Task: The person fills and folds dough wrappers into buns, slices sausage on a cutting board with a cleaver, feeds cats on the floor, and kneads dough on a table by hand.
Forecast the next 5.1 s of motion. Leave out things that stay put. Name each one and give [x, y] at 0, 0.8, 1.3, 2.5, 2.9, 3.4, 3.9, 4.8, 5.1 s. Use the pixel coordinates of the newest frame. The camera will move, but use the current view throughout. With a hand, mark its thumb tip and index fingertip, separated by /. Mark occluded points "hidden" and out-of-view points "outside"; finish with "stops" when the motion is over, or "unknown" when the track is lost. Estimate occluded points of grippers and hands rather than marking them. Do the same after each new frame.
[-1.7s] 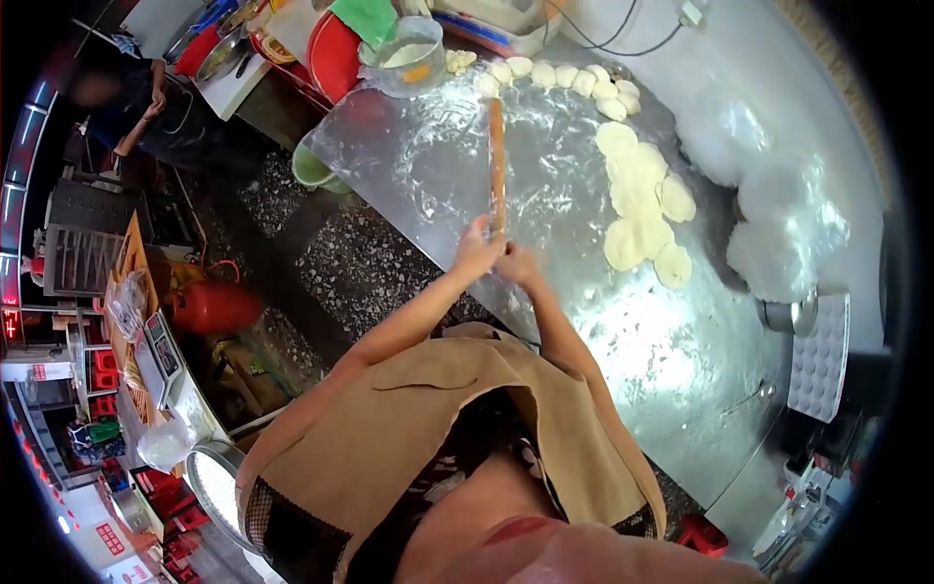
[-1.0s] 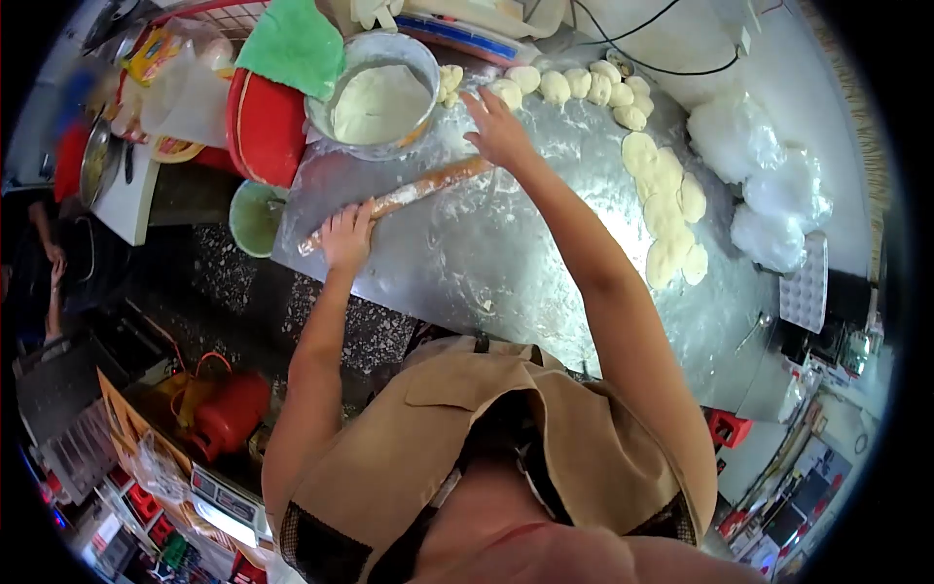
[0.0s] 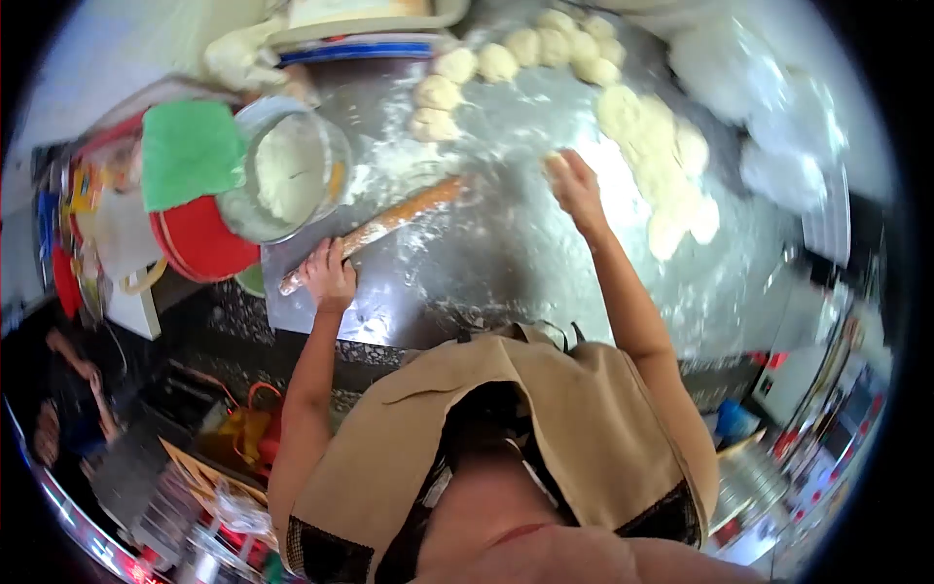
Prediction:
wooden rolling pin: [375, 228] [422, 219] stops
small ragged lump of dough: [553, 166] [622, 270] stops
bunch of flat dough wrappers: [677, 209] [677, 209] [694, 192] [662, 231] [661, 236] [699, 249] [656, 191] [685, 203] [669, 236]
bunch of flat dough wrappers: [638, 128] [638, 128] [624, 122] [654, 160] [670, 182] [670, 197] [665, 157] [665, 138] [691, 213]
left hand: [345, 265]/[335, 241] [612, 114]/[600, 87] [602, 107]/[579, 93] [652, 144]/[646, 123] [674, 187]/[677, 173] [666, 197]/[674, 182] [656, 145]/[657, 123] [655, 119]/[651, 103] [687, 182]/[680, 167]
right hand: [546, 161]/[546, 169] [718, 230]/[729, 234] [717, 179]/[715, 174] [683, 234]/[692, 230] [676, 243]/[687, 236] [709, 267]/[710, 251] [669, 174]/[677, 161] [692, 207]/[698, 208] [677, 244]/[680, 238]

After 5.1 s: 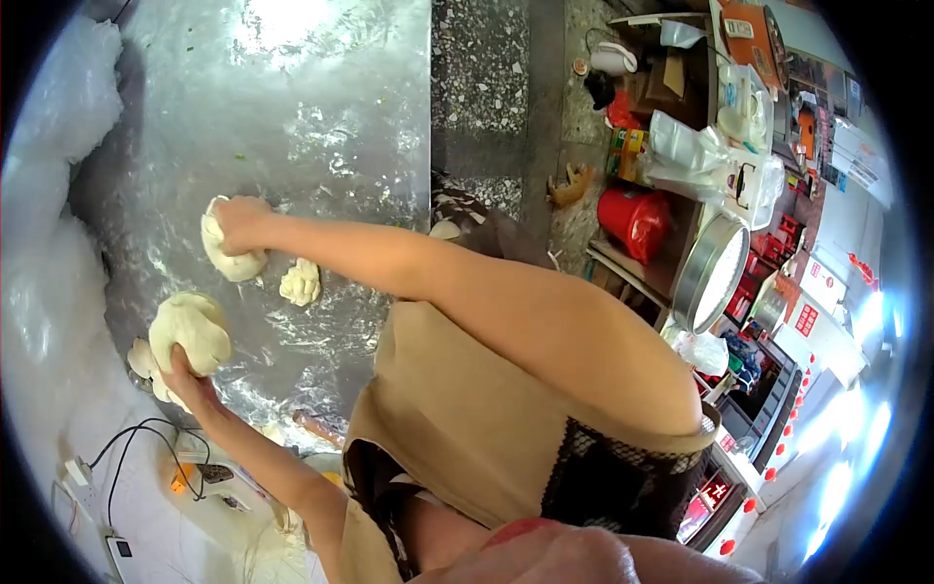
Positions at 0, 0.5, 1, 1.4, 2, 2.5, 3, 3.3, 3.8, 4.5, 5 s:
small ragged lump of dough: [301, 282] [301, 282] [301, 282] [301, 282] [336, 289] hidden hidden hidden hidden hidden hidden
bunch of flat dough wrappers: [232, 241] [260, 225] [252, 227] [244, 228] [265, 248] [262, 234] [252, 231] [257, 230] [247, 250] [256, 242] [254, 243]
left hand: [174, 342]/[168, 327] [226, 272]/[229, 257] [235, 250]/[213, 237] [224, 239]/[208, 229] [343, 275]/[316, 267] [216, 242]/[213, 239] [211, 235]/[197, 228] [250, 259]/[221, 277] [245, 349]/[221, 367] [251, 430]/[231, 445] [257, 422]/[241, 440]
right hand: [231, 246]/[225, 219] [221, 294]/[219, 273] [243, 261]/[229, 247] [239, 245]/[220, 229] [297, 253]/[295, 235] [234, 221]/[228, 206] [215, 224]/[212, 204] [198, 255]/[191, 222] [192, 256]/[185, 236] [204, 255]/[210, 232] [201, 256]/[208, 232]

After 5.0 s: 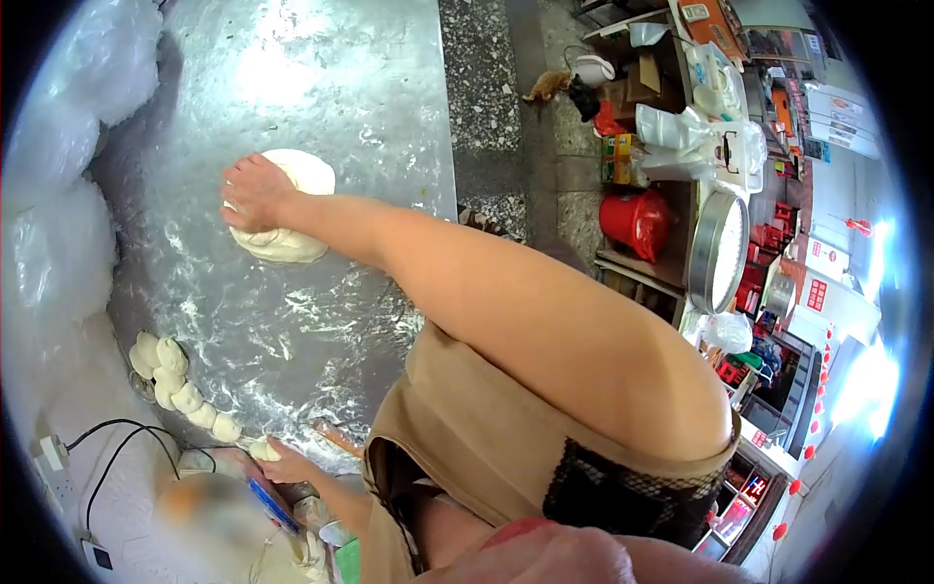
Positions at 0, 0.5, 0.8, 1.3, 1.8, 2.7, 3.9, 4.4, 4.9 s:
bunch of flat dough wrappers: [283, 206] [283, 207] [282, 210] [283, 204] [281, 202] [265, 213] [265, 213] [265, 213] [266, 202]
small bunch of dough balls: [264, 450] [270, 450] [242, 309] hidden hidden hidden hidden hidden hidden
large cluster of dough balls: [169, 375] [169, 375] [169, 375] [169, 375] [172, 378] [177, 384] [336, 329] [323, 307] [272, 226]
left hand: [272, 434]/[253, 456] [289, 445]/[252, 447] [239, 306]/[234, 301] [270, 228]/[233, 225] [268, 260]/[240, 247] [174, 397]/[163, 413] [343, 352]/[327, 356] [326, 328]/[297, 332] [280, 256]/[259, 252]
right hand: [226, 215]/[235, 197] [226, 217]/[235, 198] [200, 212]/[206, 201] [237, 250]/[229, 222] [235, 261]/[216, 228] [167, 384]/[148, 370] [333, 344]/[329, 331] [346, 322]/[295, 303] [297, 217]/[275, 205]

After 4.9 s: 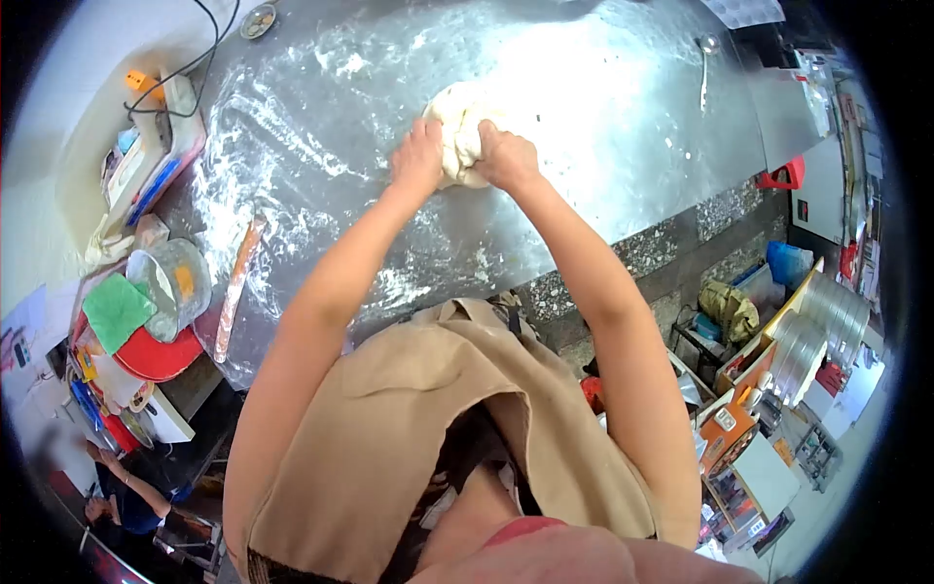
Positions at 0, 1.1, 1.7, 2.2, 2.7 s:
bunch of flat dough wrappers: [479, 128] [462, 170] [469, 154] [462, 165] [461, 196]
left hand: [439, 153]/[439, 133] [441, 167]/[450, 117] [451, 126]/[444, 85] [454, 164]/[458, 147] [445, 211]/[454, 160]
right hand: [481, 163]/[488, 141] [472, 130]/[498, 124] [473, 88]/[484, 81] [454, 161]/[479, 139] [458, 184]/[487, 168]

